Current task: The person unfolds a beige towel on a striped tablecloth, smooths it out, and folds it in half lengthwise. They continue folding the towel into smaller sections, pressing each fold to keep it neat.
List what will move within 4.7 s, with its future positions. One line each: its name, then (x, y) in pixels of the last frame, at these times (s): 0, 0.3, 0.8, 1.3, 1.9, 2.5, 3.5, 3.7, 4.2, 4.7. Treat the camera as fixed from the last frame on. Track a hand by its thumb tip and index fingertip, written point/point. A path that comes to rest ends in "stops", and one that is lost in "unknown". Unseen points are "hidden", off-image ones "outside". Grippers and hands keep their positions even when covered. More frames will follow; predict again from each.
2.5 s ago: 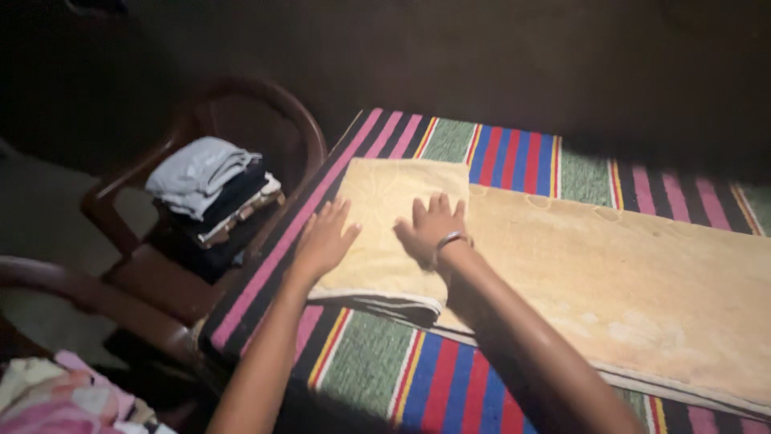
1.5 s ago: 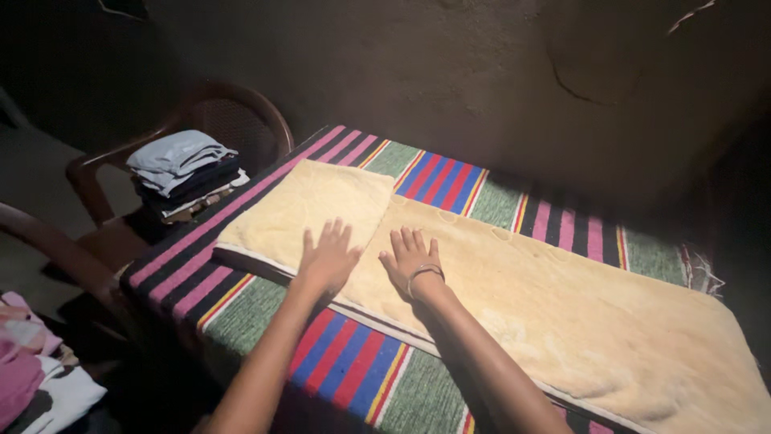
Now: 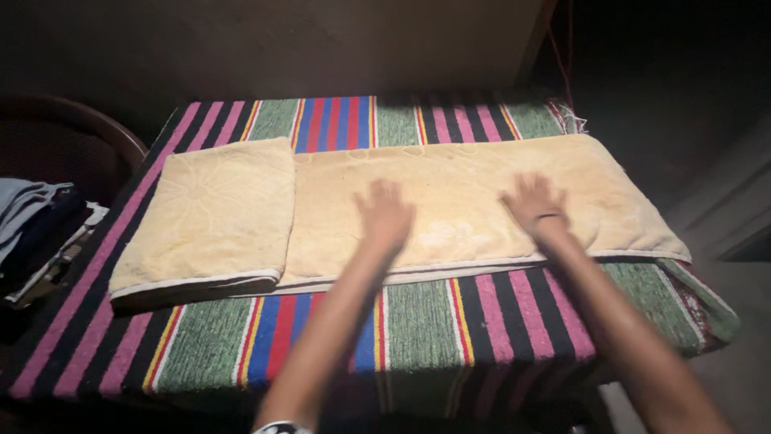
beige towel: (392, 211) (392, 211) (386, 218) (389, 213) (420, 207) (393, 217) (378, 215) stops
left hand: (412, 208)/(395, 184) (477, 208)/(464, 181) (583, 204)/(584, 195) (582, 199)/(586, 194) (609, 248)/(624, 224) (536, 203)/(527, 179) (368, 191)/(353, 168) (355, 190)/(336, 170) (374, 195)/(361, 174) (356, 192)/(343, 172)
right hand: (501, 197)/(520, 175) (513, 198)/(518, 180) (588, 244)/(594, 248) (604, 206)/(612, 203) (687, 190)/(696, 185) (566, 200)/(562, 187) (484, 186)/(496, 162) (517, 177)/(535, 159) (417, 186)/(429, 162) (491, 162)/(513, 145)

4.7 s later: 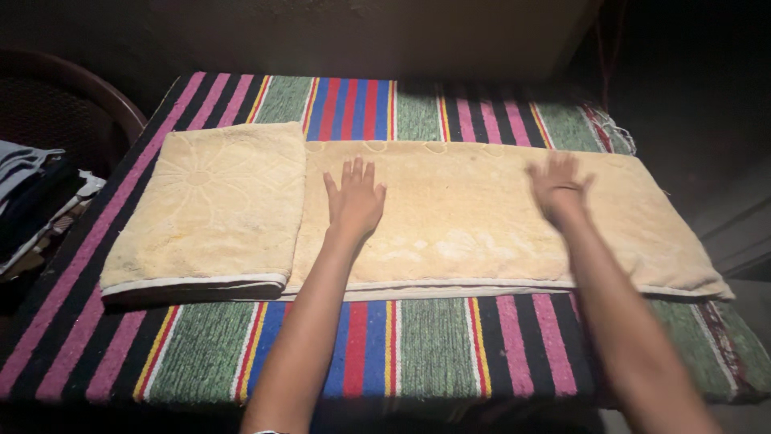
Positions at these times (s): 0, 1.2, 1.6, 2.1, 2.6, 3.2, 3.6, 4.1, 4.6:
left hand: (382, 185)/(368, 162) (473, 296)/(477, 247) (418, 281)/(428, 257) (379, 291)/(395, 258) (516, 296)/(522, 250) (569, 287)/(583, 247) (572, 284)/(573, 245) (373, 195)/(362, 168) (365, 195)/(351, 168)
right hand: (527, 165)/(551, 149) (486, 267)/(480, 227) (494, 283)/(480, 251) (529, 282)/(513, 254) (613, 273)/(595, 240) (719, 278)/(701, 236) (661, 225)/(662, 197) (575, 206)/(589, 182) (402, 187)/(411, 158)

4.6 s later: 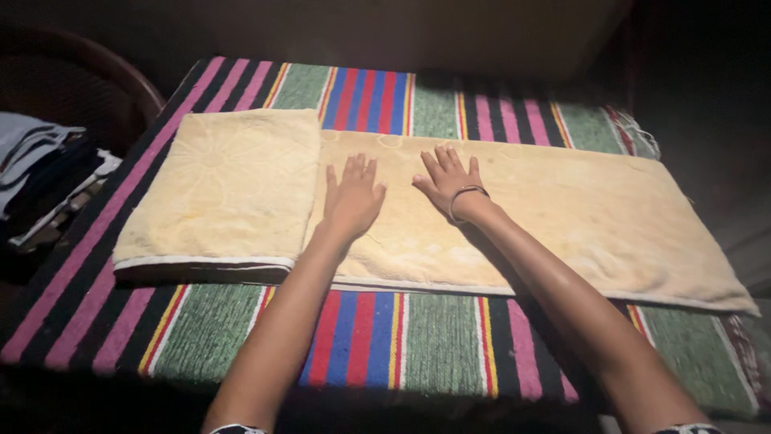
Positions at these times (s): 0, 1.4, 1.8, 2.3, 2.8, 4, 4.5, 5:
beige towel: (416, 211) (436, 215) (424, 230) (408, 224) (418, 219) (415, 223) (407, 209) (413, 212)
left hand: (383, 186)/(370, 159) (263, 278)/(258, 238) (156, 273)/(143, 227) (117, 264)/(116, 238) (254, 272)/(247, 277) (168, 238)/(148, 211) (275, 219)/(239, 170) (280, 229)/(235, 178)
right hand: (420, 181)/(430, 153) (321, 232)/(312, 192) (304, 249)/(268, 232) (292, 232)/(274, 220) (297, 232)/(285, 216) (277, 224)/(262, 190) (280, 224)/(265, 195) (271, 156)/(279, 130)

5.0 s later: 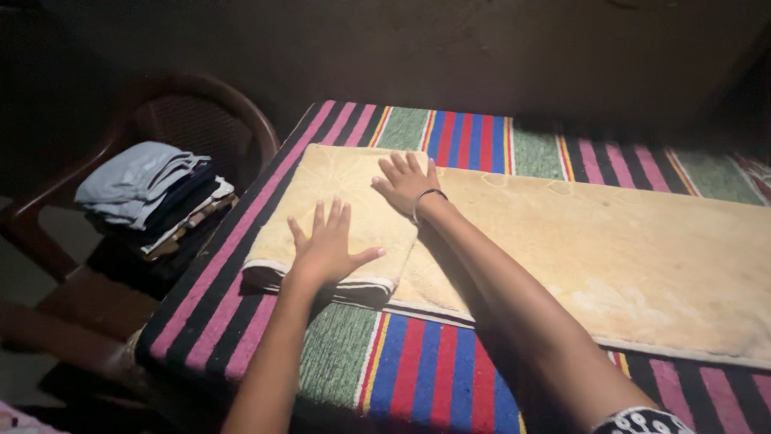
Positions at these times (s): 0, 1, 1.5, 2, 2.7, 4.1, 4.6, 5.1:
beige towel: (512, 247) (505, 245) (502, 246) (496, 238) (490, 232) (517, 248) (526, 250) (527, 258)
left hand: (381, 253)/(342, 203) (370, 166)/(363, 148) (307, 198)/(298, 176) (296, 171)/(297, 167) (310, 154)/(303, 158) (312, 237)/(278, 208) (387, 243)/(380, 246) (374, 237)/(379, 244)
right hand: (372, 185)/(379, 161) (396, 197)/(398, 170) (399, 199)/(400, 175) (313, 278)/(304, 244) (314, 266)/(300, 229) (408, 196)/(421, 168) (403, 210)/(399, 194) (373, 253)/(392, 242)

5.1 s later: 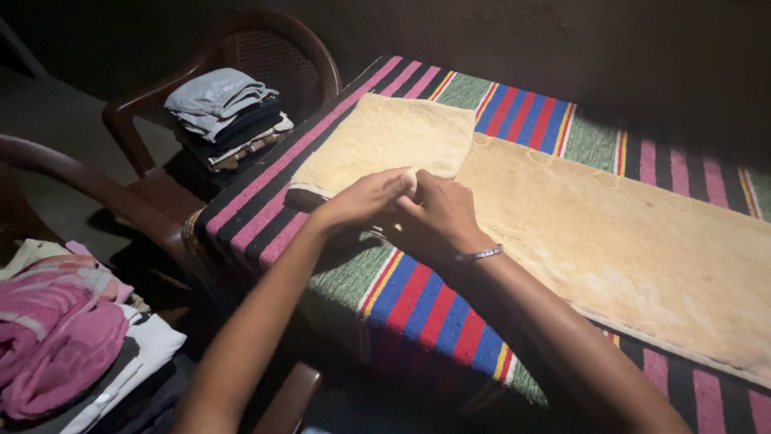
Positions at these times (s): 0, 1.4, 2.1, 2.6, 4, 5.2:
beige towel: (542, 229) (547, 226) (548, 235) (580, 239) (597, 247) (553, 241)
left hand: (405, 180)/(408, 190) (360, 198)/(362, 177) (324, 171)/(305, 165) (387, 115)/(395, 111) (423, 122)/(430, 122) (388, 179)/(360, 144)
right hand: (400, 196)/(420, 191) (400, 198)/(405, 168) (405, 186)/(411, 154) (483, 140)/(485, 139) (530, 148)/(538, 123) (456, 165)/(466, 137)

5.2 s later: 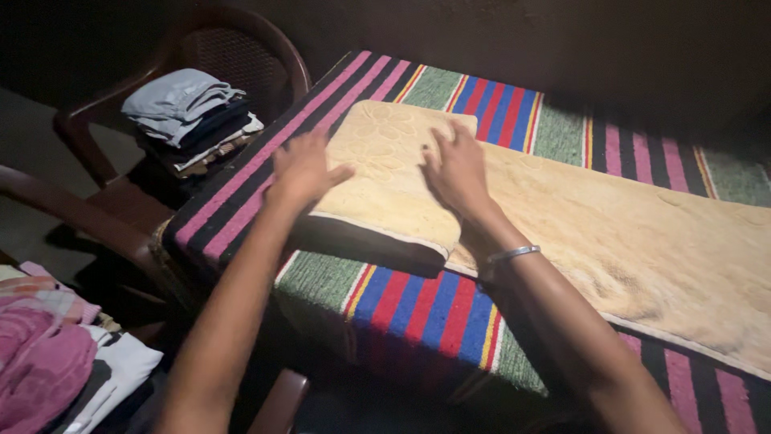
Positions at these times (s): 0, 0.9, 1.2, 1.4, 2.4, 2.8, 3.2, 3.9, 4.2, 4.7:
beige towel: (524, 229) (511, 220) (511, 219) (513, 220) (511, 219) (509, 217) (507, 216) (532, 217) (532, 217) (535, 208)
left hand: (356, 176)/(326, 141) (424, 143)/(414, 121) (429, 124)/(422, 109) (426, 126)/(421, 108) (361, 140)/(341, 114) (356, 140)/(340, 116) (357, 140)/(341, 116) (393, 149)/(377, 123) (528, 220)/(527, 185) outside/(759, 273)
right hand: (425, 157)/(433, 129) (418, 156)/(421, 131) (418, 158)/(426, 133) (419, 157)/(426, 133) (352, 201)/(357, 170) (403, 166)/(415, 138) (375, 188)/(383, 157) (478, 186)/(490, 159) (611, 204)/(626, 181) outside

